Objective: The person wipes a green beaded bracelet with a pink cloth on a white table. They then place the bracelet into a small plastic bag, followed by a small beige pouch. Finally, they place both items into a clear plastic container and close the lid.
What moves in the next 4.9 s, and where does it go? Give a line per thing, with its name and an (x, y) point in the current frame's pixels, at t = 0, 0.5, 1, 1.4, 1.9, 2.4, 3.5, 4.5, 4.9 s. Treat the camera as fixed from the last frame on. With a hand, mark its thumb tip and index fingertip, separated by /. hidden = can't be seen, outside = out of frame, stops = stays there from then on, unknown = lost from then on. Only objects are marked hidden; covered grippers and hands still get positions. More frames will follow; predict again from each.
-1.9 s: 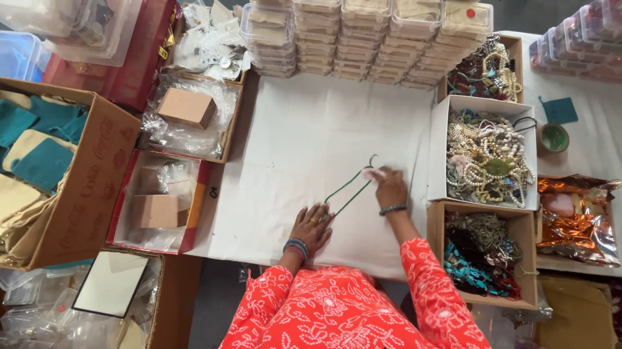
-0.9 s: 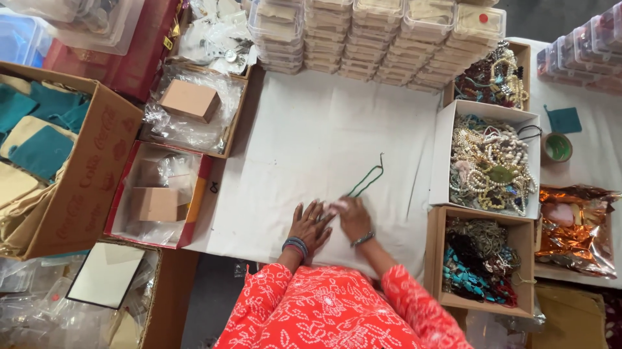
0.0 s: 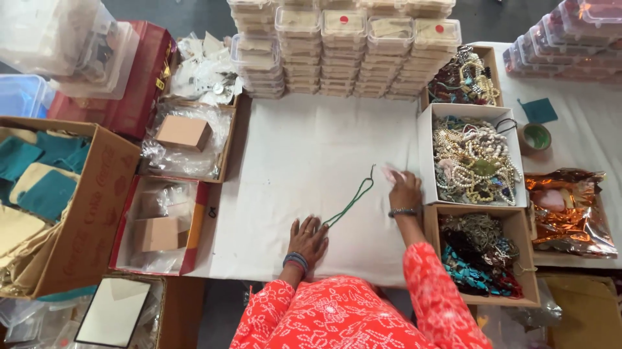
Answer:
green beaded bracelet: (351, 202) (351, 203) (339, 208) (317, 211) (335, 206) stops
pink cloth: (392, 174) (387, 221) stops
left hand: (325, 239)/(326, 224) (325, 239)/(325, 222) (315, 237)/(317, 220) (319, 215)/(324, 193) (315, 186)/(321, 190) (323, 194)/(335, 196) (323, 194)/(324, 195) (317, 198)/(319, 203) (317, 197)/(324, 199)
right hand: (397, 184)/(392, 173) (373, 200)/(373, 190) (363, 189)/(365, 185) (320, 210)/(320, 204) (350, 223)/(349, 218) (341, 218)/(341, 211) (355, 212)/(356, 207) (364, 208)/(361, 206) (357, 212)/(358, 210)

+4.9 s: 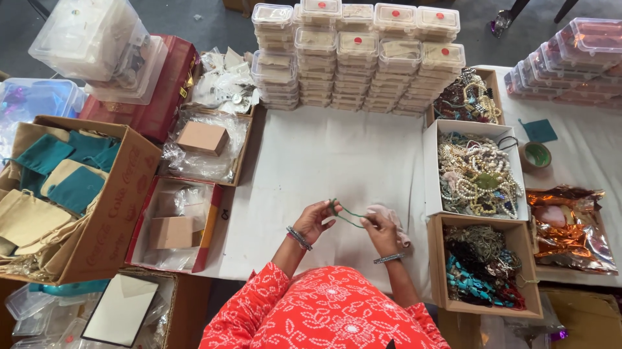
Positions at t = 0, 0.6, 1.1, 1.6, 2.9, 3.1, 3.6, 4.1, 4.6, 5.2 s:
green beaded bracelet: (346, 214) (349, 213) (341, 207) (343, 212) (347, 210) (350, 209) (347, 203) (350, 191) stops
left hand: (328, 202)/(334, 204) (343, 211)/(344, 217) (334, 201)/(342, 200) (345, 215)/(342, 214) (346, 214)/(347, 208) (346, 214)/(346, 204) (322, 215)/(321, 208) (265, 241)/(266, 237) (181, 246)/(162, 239) (206, 205)/(193, 202)
right hand: (365, 218)/(366, 217) (354, 212)/(356, 209) (355, 220)/(348, 214) (354, 217)/(353, 202) (348, 217)/(352, 202) (355, 214)/(357, 200) (350, 203)/(351, 197) (365, 199)/(366, 191) (366, 223)/(378, 209) (374, 212)/(382, 205)

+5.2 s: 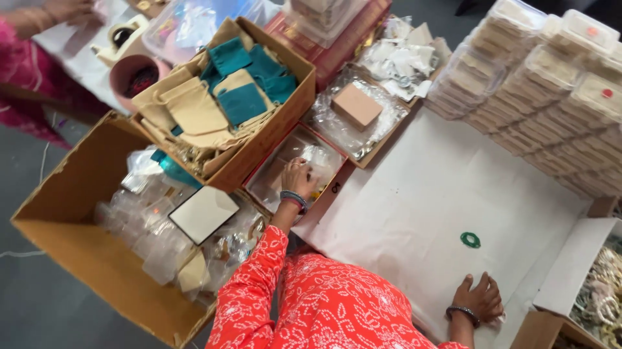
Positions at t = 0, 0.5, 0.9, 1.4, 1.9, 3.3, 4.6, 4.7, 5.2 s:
green beaded bracelet: (470, 239) (470, 239) (470, 239) (470, 239) (470, 239) (470, 239) (447, 241) (447, 241) (464, 255)
small clear plastic bag: hidden (393, 208) (450, 265) (467, 281) (465, 276) (470, 274) (451, 251) (450, 251) (453, 255)
left hand: (320, 176)/(310, 165) (378, 199)/(382, 201) (431, 252)/(424, 249) (451, 259)/(446, 259) (443, 254)/(435, 256) (446, 276)/(460, 250) (438, 260)/(440, 234) (438, 259)/(440, 234) (441, 262)/(444, 238)
right hand: (468, 276)/(482, 275) (439, 251)/(443, 244) (446, 265)/(447, 258) (454, 273)/(459, 269) (461, 267)/(460, 266) (459, 267)/(459, 261) (457, 240)/(459, 239) (458, 241)/(459, 239) (468, 254)/(469, 252)

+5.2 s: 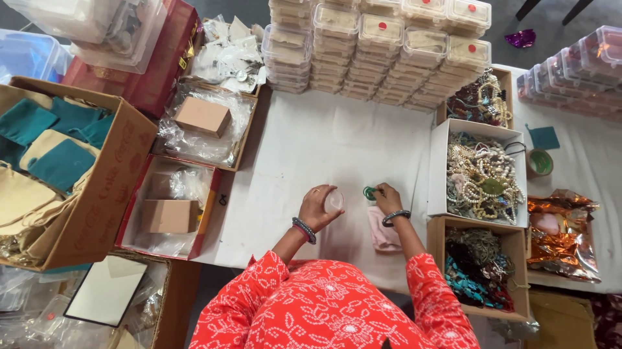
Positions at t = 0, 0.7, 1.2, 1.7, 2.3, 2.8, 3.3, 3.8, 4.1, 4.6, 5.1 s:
green beaded bracelet: (370, 193) (352, 200) (348, 201) (341, 203) (347, 201) (348, 179) stops
small clear plastic bag: (334, 201) (340, 203) (342, 203) (341, 203) (348, 198) (351, 180) stops
beige drawstring pouch: (47, 142) (47, 142) (47, 142) (47, 142) (47, 142) (47, 142) (47, 142) (47, 142) (47, 142) (54, 137) outside
left hand: (342, 210)/(335, 188) (349, 215)/(344, 189) (350, 215)/(346, 190) (351, 213)/(346, 189) (341, 209)/(325, 175) (290, 219)/(284, 209) (270, 234)/(265, 227) (158, 211)/(139, 199) outside (52, 138)/(41, 133) outside
right hand: (374, 190)/(375, 188) (357, 198)/(356, 194) (350, 203)/(351, 194) (351, 201)/(351, 192) (355, 199)/(356, 188) (372, 198)/(374, 189) (346, 194)/(354, 177) (368, 201)/(373, 189) stops

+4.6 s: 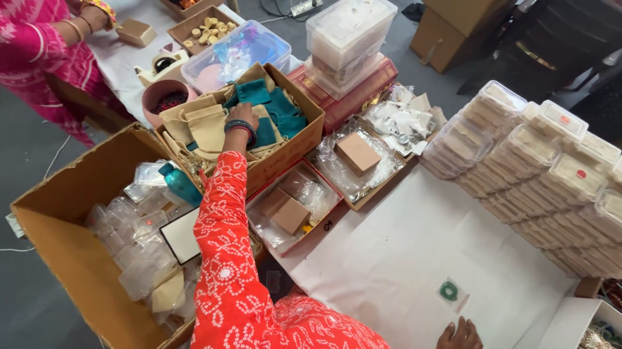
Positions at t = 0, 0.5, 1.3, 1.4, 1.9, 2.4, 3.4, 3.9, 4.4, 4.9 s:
beige drawstring pouch: (259, 112) (250, 83) (283, 109) (326, 136) (425, 269) (404, 292) (406, 295) (419, 289) (419, 303) (422, 300)
left hand: (258, 113)/(252, 106) (241, 86)/(235, 87) (270, 104)/(272, 106) (309, 126)/(312, 127) (410, 248)/(418, 248) (410, 298)/(402, 292) (409, 301)/(408, 295) (422, 306)/(432, 292) (414, 325)/(434, 281) (417, 320)/(432, 275)
right hand: (453, 323)/(463, 318) (456, 324)/(464, 319) (456, 325)/(466, 320) (454, 323)/(465, 316) (448, 299)/(433, 288) (409, 310)/(414, 303) (421, 317)/(419, 314) (425, 311)/(428, 302) (420, 312)/(422, 299) (449, 302)/(464, 297)

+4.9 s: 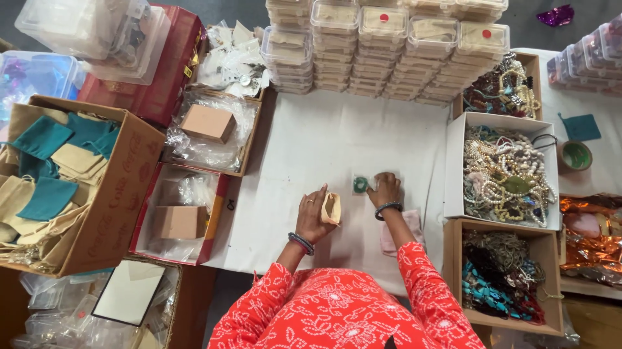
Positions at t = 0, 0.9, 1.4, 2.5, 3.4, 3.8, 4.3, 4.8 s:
green beaded bracelet: (360, 184) (347, 211) hidden hidden hidden hidden hidden hidden
small clear plastic bag: (363, 184) (349, 211) (349, 210) hidden hidden hidden hidden hidden
beige drawstring pouch: (330, 208) (339, 211) (343, 211) (334, 205) (331, 194) (329, 194) (339, 199) (353, 200)
left hand: (339, 225)/(324, 183) (347, 223)/(338, 182) (351, 222)/(343, 184) (344, 221)/(338, 222) (319, 208)/(315, 201) (321, 213)/(317, 205) (318, 204)/(308, 196) (342, 199)/(342, 196)
right hand: (368, 189)/(376, 175) (359, 212)/(355, 206) (352, 213)/(355, 211) (346, 216)/(345, 213) (350, 201)/(347, 195) (342, 204)/(347, 202) (352, 195)/(353, 193) (368, 199)/(376, 183)

